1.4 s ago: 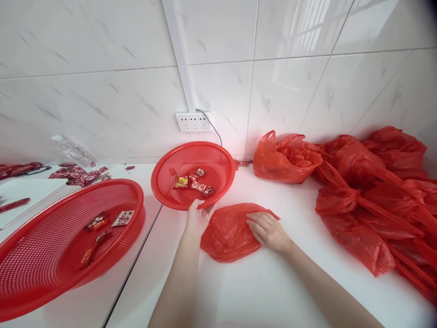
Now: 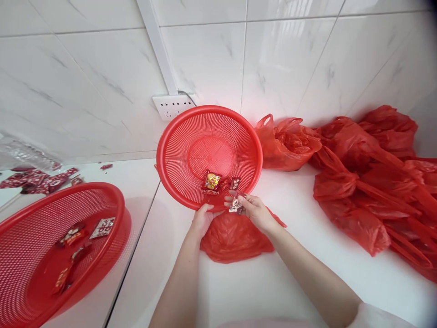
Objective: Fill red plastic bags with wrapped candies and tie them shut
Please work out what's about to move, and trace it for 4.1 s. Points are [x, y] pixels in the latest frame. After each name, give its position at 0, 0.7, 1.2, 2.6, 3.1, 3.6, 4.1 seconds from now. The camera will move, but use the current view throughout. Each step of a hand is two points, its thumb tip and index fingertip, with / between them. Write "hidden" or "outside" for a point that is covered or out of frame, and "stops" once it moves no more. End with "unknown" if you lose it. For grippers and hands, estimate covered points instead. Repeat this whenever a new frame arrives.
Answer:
small red plastic basket: [210, 159] [219, 158] [213, 156] [215, 157] [222, 158] hidden hidden
red and gold candy packet: [212, 181] [212, 181] [212, 181] [212, 181] [218, 180] [235, 172] [235, 176]
red candy with white label: [236, 205] [232, 226] stops
dark red candy with white label: [235, 184] [233, 189] [247, 200] [235, 236] stops
right hand: [238, 196]/[229, 192] [229, 201]/[231, 185] [245, 200]/[244, 208] [241, 210]/[239, 208] [218, 192]/[222, 174] [238, 176]/[241, 166] [229, 184]/[227, 183]

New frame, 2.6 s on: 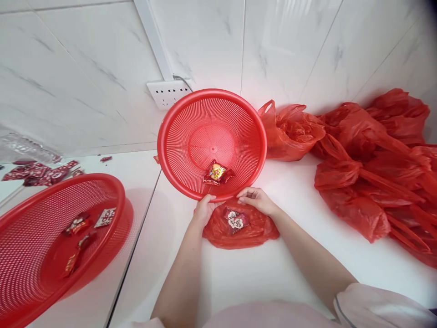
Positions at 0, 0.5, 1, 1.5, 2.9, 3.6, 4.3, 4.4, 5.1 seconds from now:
small red plastic basket: [212, 146] [220, 147] hidden hidden [227, 146] [228, 147] [226, 147] [224, 149] [231, 147]
red and gold candy packet: [216, 171] [217, 170] [234, 162] [234, 166] [234, 166] [234, 166] [234, 166] [234, 166] [238, 166]
small red wrapped candy: [228, 175] [228, 175] [228, 175] [229, 175] [241, 215] stops
red candy with white lettering: [211, 181] [211, 181] [211, 181] [211, 181] [217, 179] [227, 177] [231, 210] [239, 212] [239, 212]
right hand: [240, 199]/[238, 198] [216, 182]/[221, 164] [237, 166]/[240, 156] [228, 174]/[226, 173] [221, 185]/[220, 177] [230, 174]/[229, 181] [230, 199]/[232, 200] [234, 191]/[238, 195] [233, 172]/[241, 162]

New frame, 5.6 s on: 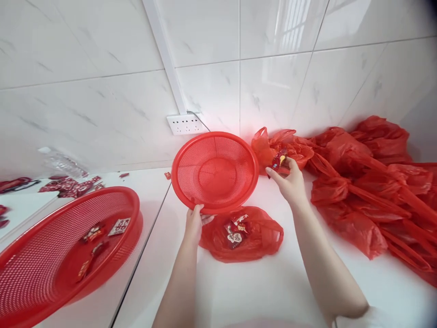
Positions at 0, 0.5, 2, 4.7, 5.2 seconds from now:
small red plastic basket: [215, 172] [201, 184] [184, 181] stops
large red plastic basket: [65, 253] [65, 253] [65, 253] [47, 288] [52, 266]
red and gold candy packet: [281, 161] [258, 169] [236, 207] [241, 234] [241, 234]
handful of wrapped candies: [100, 241] [100, 241] [100, 241] hidden [192, 186]
left hand: [205, 204]/[205, 203] [188, 209]/[193, 210] [230, 192]/[222, 208] unknown
right hand: [267, 169]/[277, 158] [251, 181]/[260, 165] [236, 197]/[238, 209] [105, 269]/[118, 273] [99, 275]/[112, 264]

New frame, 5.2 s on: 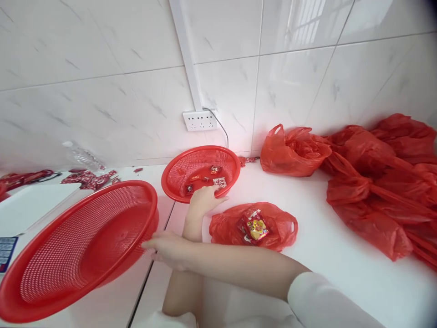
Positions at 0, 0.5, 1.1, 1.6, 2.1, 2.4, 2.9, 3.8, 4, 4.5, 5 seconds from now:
red plastic bag: [253, 227] [251, 231] [252, 231] [253, 232] [252, 232] [252, 230] [264, 229] [252, 227] [248, 222] [252, 211] [261, 229]
large red plastic basket: [82, 248] [96, 239] stops
left hand: [228, 198]/[221, 189] [229, 197]/[228, 188] [238, 216]/[239, 209] [230, 203]/[229, 208] [216, 230]/[212, 236] [201, 188]/[204, 194] [275, 199]/[268, 173] [240, 176]/[256, 177] [239, 178]/[251, 179] [251, 190]/[249, 207] [261, 192]/[261, 215]
right hand: [129, 257]/[139, 249] [266, 208]/[261, 206] [258, 206]/[255, 207] [252, 209]/[252, 210] [292, 224]/[285, 210] [300, 182]/[295, 181] [271, 169]/[270, 169] [272, 178]/[274, 178] [266, 200]/[267, 201] [256, 182]/[244, 178] [259, 181]/[260, 189]

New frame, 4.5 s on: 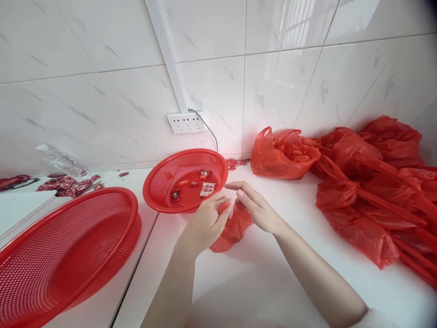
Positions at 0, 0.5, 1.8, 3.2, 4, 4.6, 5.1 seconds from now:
red plastic bag: [231, 228] [238, 251] [269, 212] outside outside stops
red bag stuffed with plastic bags: [283, 155] [283, 155] [283, 155] [283, 155] [279, 159] [266, 168] [260, 160]
left hand: [232, 202]/[230, 220] [240, 206]/[241, 231] [233, 203]/[226, 216] [231, 205]/[229, 198] [229, 207]/[229, 201] [230, 209]/[232, 203] [230, 209]/[232, 203]
right hand: [238, 192]/[227, 187] [241, 193]/[243, 200] [299, 179]/[303, 183] [423, 188]/[428, 174] [299, 162]/[301, 158] [283, 155]/[291, 139] [271, 176]/[270, 171]

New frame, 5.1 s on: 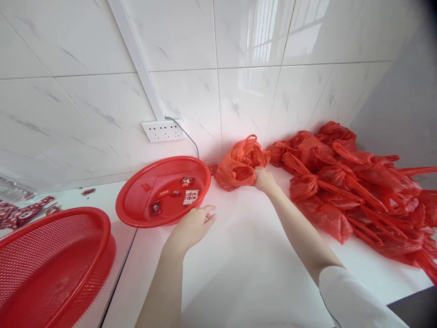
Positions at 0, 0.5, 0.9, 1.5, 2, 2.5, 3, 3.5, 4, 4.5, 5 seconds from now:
red bag stuffed with plastic bags: [240, 165] [246, 171] [247, 158] stops
red plastic bag: hidden [269, 135] [312, 138] [206, 200] [218, 217] [231, 214] [234, 228] [238, 225] [226, 218] [222, 226] [224, 232]
left hand: [216, 215]/[217, 209] [218, 211]/[220, 206] [221, 206]/[223, 202] [197, 189]/[200, 190] [206, 193]/[207, 193] [183, 203]/[189, 195] [231, 210]/[238, 220] [233, 217]/[237, 217] [209, 234]/[211, 224] [204, 234]/[203, 231] [222, 253]/[226, 232]
right hand: [252, 178]/[250, 174] [270, 158]/[264, 152] [303, 164]/[300, 175] [248, 205]/[242, 196] [240, 210]/[235, 204] [260, 201]/[251, 207] [252, 206]/[241, 214] [251, 212]/[236, 220] [270, 206]/[261, 203] [243, 222]/[246, 222] [234, 227]/[230, 225]

